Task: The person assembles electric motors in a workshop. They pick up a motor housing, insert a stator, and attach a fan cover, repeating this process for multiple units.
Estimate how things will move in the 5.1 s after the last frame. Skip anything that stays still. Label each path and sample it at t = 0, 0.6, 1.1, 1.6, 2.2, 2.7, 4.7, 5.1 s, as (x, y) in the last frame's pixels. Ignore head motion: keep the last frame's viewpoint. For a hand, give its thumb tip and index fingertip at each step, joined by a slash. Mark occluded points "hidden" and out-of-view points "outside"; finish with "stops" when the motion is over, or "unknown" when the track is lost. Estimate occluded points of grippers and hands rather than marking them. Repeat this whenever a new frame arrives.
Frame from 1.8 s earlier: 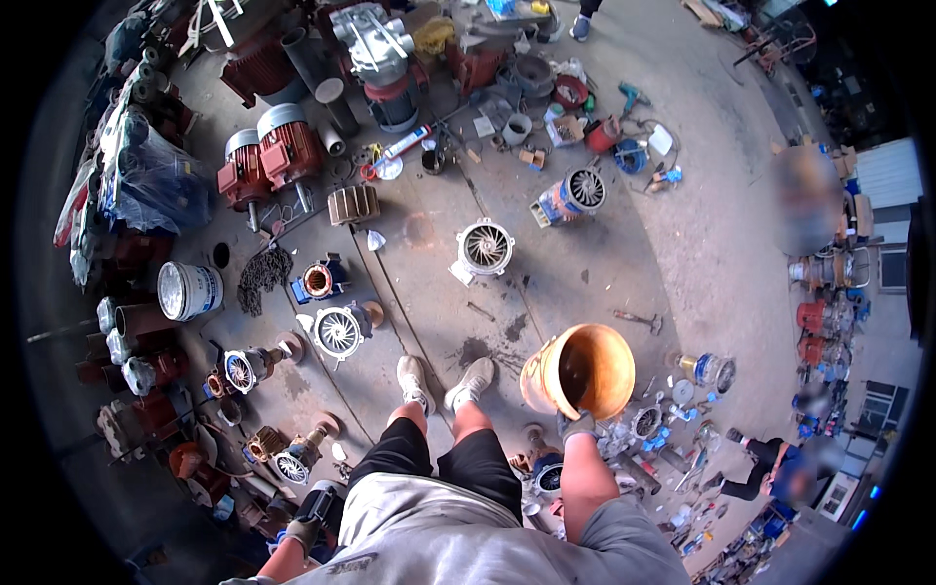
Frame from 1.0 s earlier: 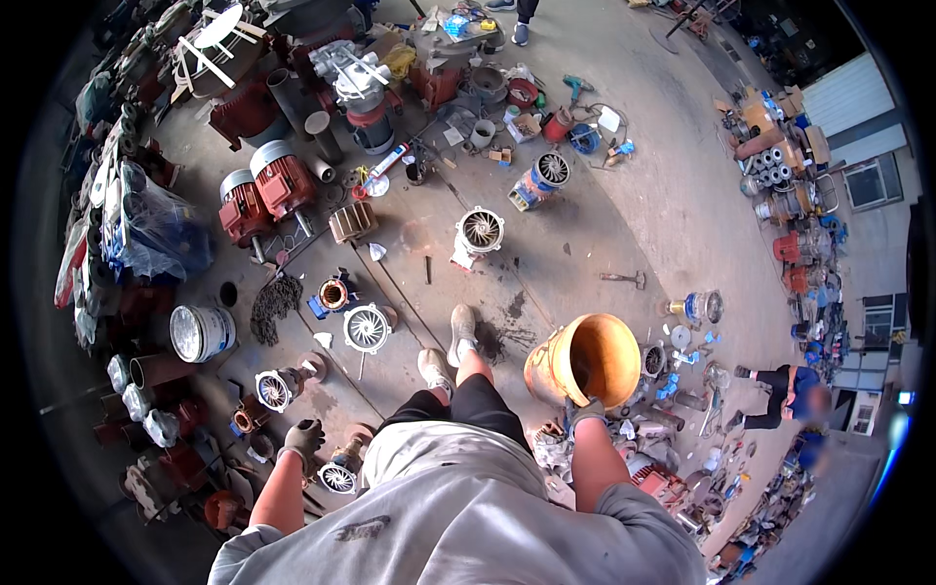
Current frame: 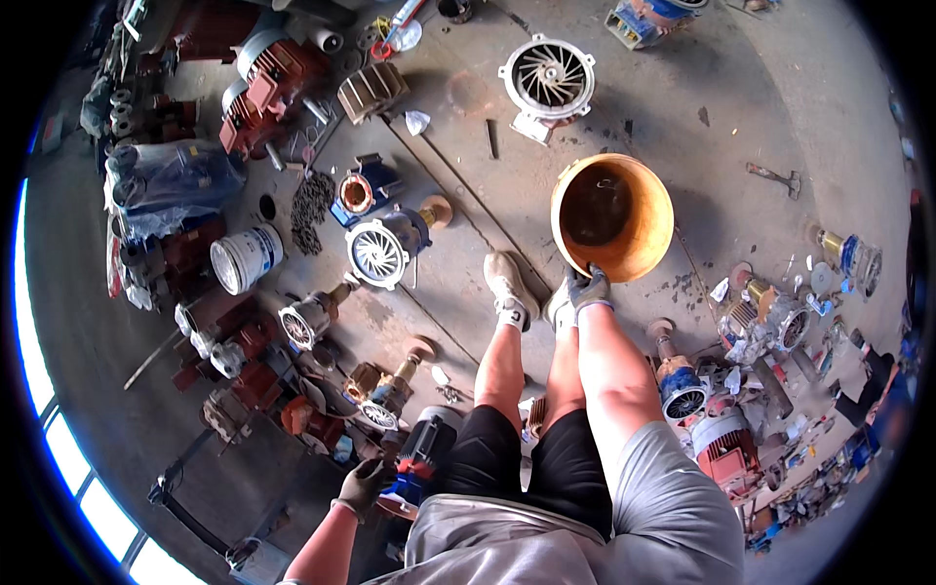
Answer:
blue pump head with impeller and rotor: (386, 247) (386, 247) (386, 247) (386, 247) (376, 242) (378, 239) (548, 296) (531, 277)
left hand: (388, 464)/(394, 462) (427, 457)/(434, 454) (399, 462)/(395, 457) (352, 295)/(376, 305) (363, 262)/(383, 246) (372, 236)/(387, 230) (487, 285)/(485, 282) (467, 270)/(455, 263)
right hand: (596, 263)/(593, 255) (593, 301)/(576, 312) (675, 369)/(683, 357) (508, 318)/(511, 322) (429, 204)/(431, 207) (433, 219)/(428, 221) (546, 287)/(530, 281) (528, 281)/(516, 275)

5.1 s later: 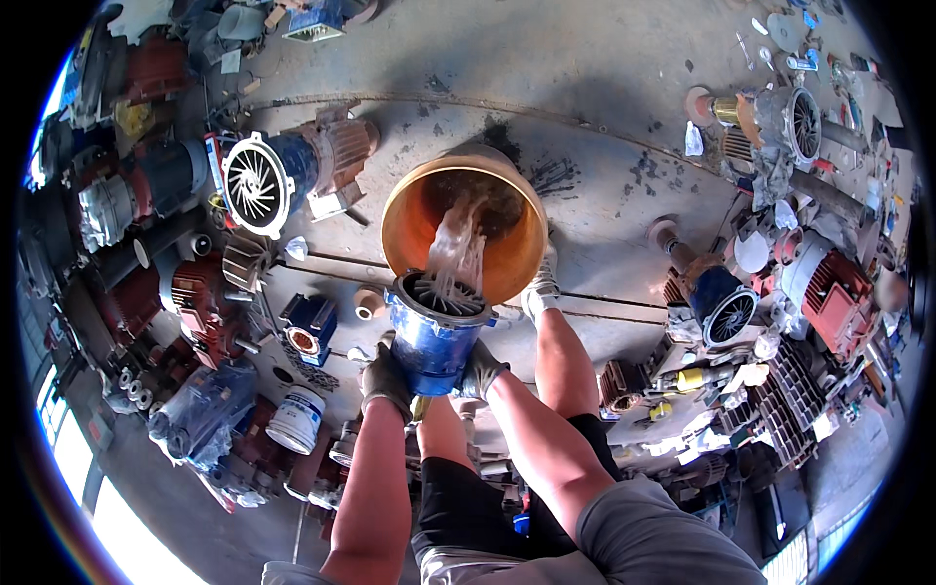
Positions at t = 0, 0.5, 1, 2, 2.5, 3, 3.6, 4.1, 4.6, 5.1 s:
blue pump head with impeller and rotor: (434, 333) (430, 330) (441, 326) (437, 329) (432, 332) (434, 331) (443, 341) (451, 346) (465, 330) (477, 325)
left hand: (397, 354)/(388, 353) (377, 351)/(367, 346) (390, 344)/(371, 342) (389, 358)/(377, 347) (381, 357)/(383, 357) (397, 368)/(383, 351) (432, 381)/(416, 358) (445, 362)/(453, 359) (459, 345)/(470, 344) (479, 339)/(482, 343)
right hand: (450, 326)/(430, 334) (443, 324)/(429, 342) (449, 323)/(439, 349) (446, 326)/(431, 346) (449, 324)/(430, 341) (453, 325)/(432, 333) (478, 329)/(464, 329) (475, 312)/(477, 317) (478, 302)/(479, 318) (484, 295)/(506, 305)

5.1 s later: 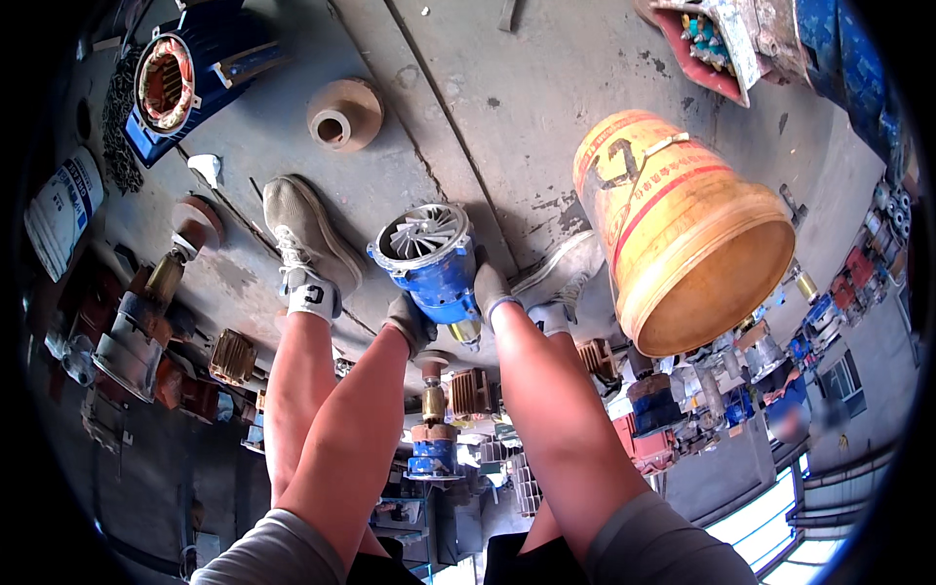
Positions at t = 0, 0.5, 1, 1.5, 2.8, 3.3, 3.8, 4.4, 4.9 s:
blue pump head with impeller and rotor: (434, 268) (416, 263) (392, 268) stops
blue stator housing with copper windings: (187, 79) (187, 79) (187, 79) (187, 79) (198, 72) (201, 79) (234, 38) (244, 166) (254, 155)
rusty round flanged stand: (345, 116) (345, 116) (345, 116) (345, 116) (269, 102) (154, 129) (154, 129) hidden hidden
left hand: (415, 281)/(425, 295) (401, 276)/(404, 281) (367, 275)/(379, 275) (258, 242)/(292, 244) (173, 99)/(174, 78) (162, 92)/(186, 83) (158, 83)/(180, 73) (169, 201)/(179, 175) (193, 187)/(183, 148)
right hand: (481, 244)/(474, 266) (465, 249)/(464, 264) (444, 261)/(443, 273) (452, 245)/(469, 253) (329, 122)/(375, 70) (292, 39)/(322, 53) (314, 26)/(314, 38) (348, 102)/(351, 130) (365, 147)/(357, 163)

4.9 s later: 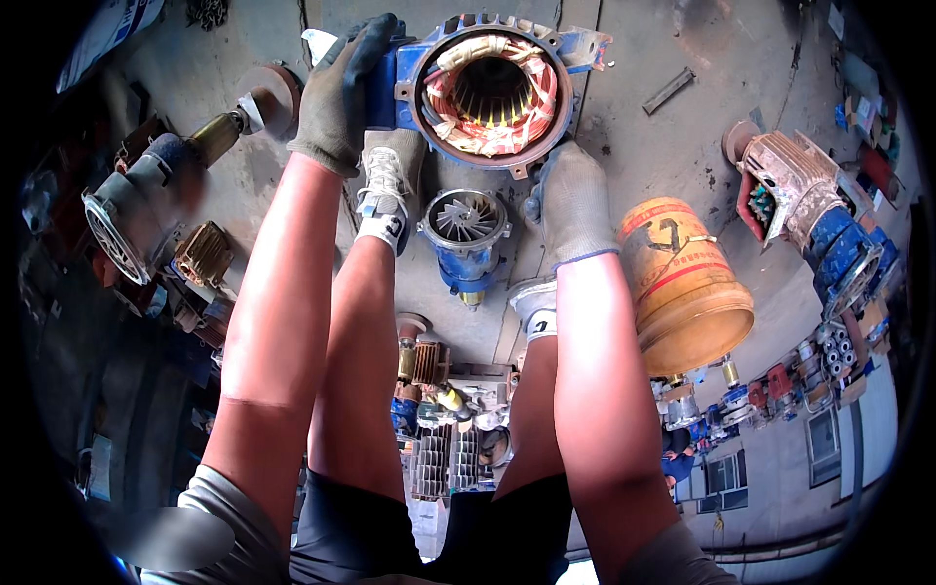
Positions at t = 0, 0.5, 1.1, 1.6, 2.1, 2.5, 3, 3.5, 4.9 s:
blue pump head with impeller and rotor: (467, 243) (467, 243) (460, 240) (465, 241) (473, 249) (466, 325) (470, 340) (464, 322) (528, 487)
blue stator housing with copper windings: (486, 97) (484, 83) (474, 79) stops
left hand: (371, 69)/(391, 26) (372, 85)/(363, 47) (439, 193)/(437, 206) (438, 187)/(437, 202) (429, 211)/(424, 245) (437, 338)/(427, 337) (422, 376)/(419, 363) (436, 369)/(432, 352) (505, 512)/(539, 495)
right hand: (561, 150)/(538, 153) (587, 101)/(551, 123) (511, 222)/(518, 231) (502, 201)/(492, 225) (500, 212)/(492, 209) (499, 307)/(501, 296) (497, 363)/(509, 340) (515, 328)/(517, 312) (593, 505)/(555, 480)

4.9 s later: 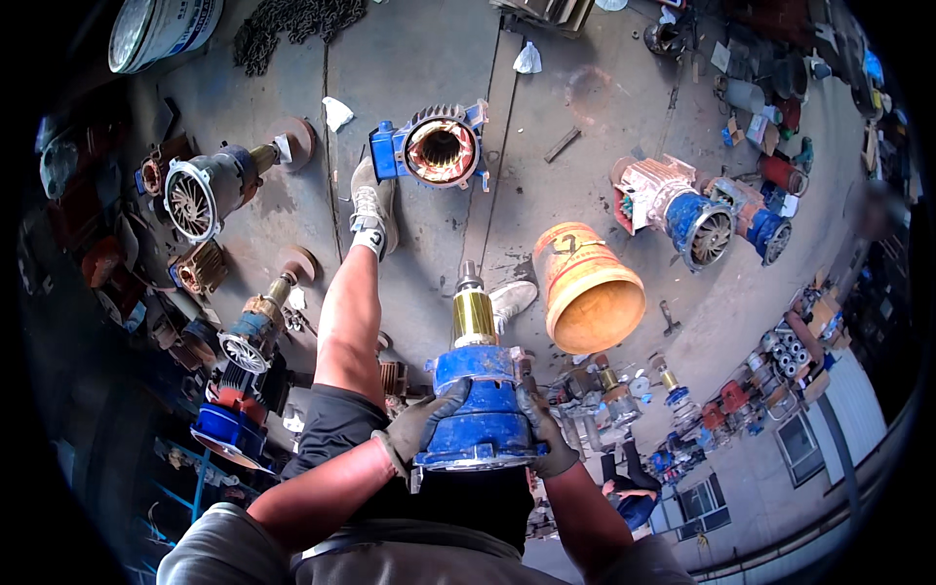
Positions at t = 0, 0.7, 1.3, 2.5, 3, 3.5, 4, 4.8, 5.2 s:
blue pump head with impeller and rotor: (477, 398) (457, 326) (456, 230) (444, 204) (442, 200) stops
left hand: (460, 382)/(484, 389) (412, 285)/(468, 285) (369, 194)/(416, 180) (407, 181)/(430, 176) (407, 171)/(433, 170) (401, 154)/(429, 155) (407, 169)/(432, 163) (410, 169)/(435, 172) (406, 164)/(430, 180)
right hand: (522, 388)/(494, 385) (526, 292)/(491, 295) (499, 206)/(466, 231) (479, 163)/(454, 187) (480, 162)/(456, 185) (488, 173)/(459, 197) (482, 160)/(456, 183) (484, 160)/(460, 182) (481, 171)/(457, 196)

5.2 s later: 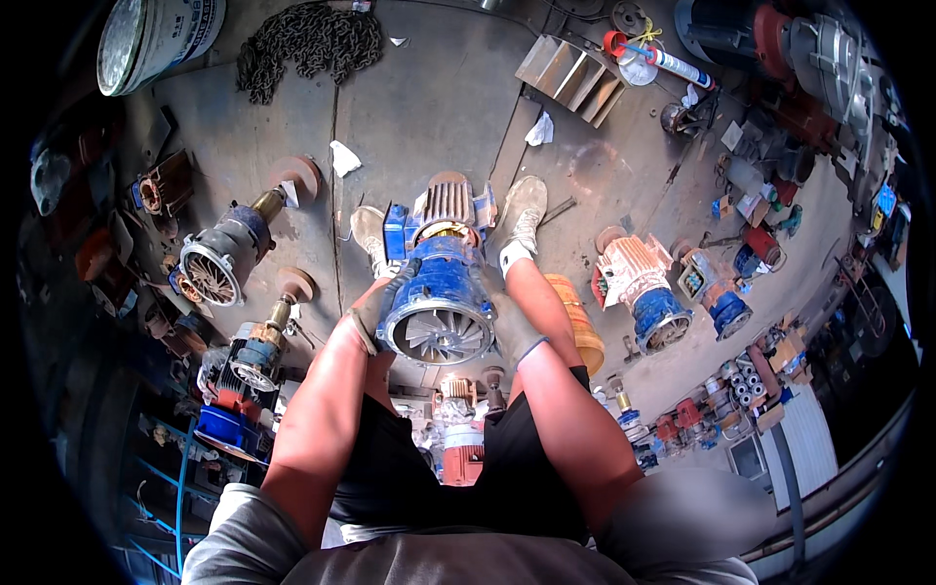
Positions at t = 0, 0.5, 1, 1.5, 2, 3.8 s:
blue pump head with impeller and rotor: (440, 298) (443, 294) (440, 290) (442, 285) (441, 284) (443, 275)
left hand: (414, 267)/(434, 281) (415, 263)/(434, 280) (417, 250)/(439, 273) (422, 246)/(440, 265) (412, 238)/(440, 261) (403, 257)/(404, 268)
right hand: (479, 279)/(455, 289) (480, 280)/(461, 283) (478, 273)/(459, 275) (479, 266)/(458, 271) (490, 255)/(465, 265) (488, 270)/(487, 267)

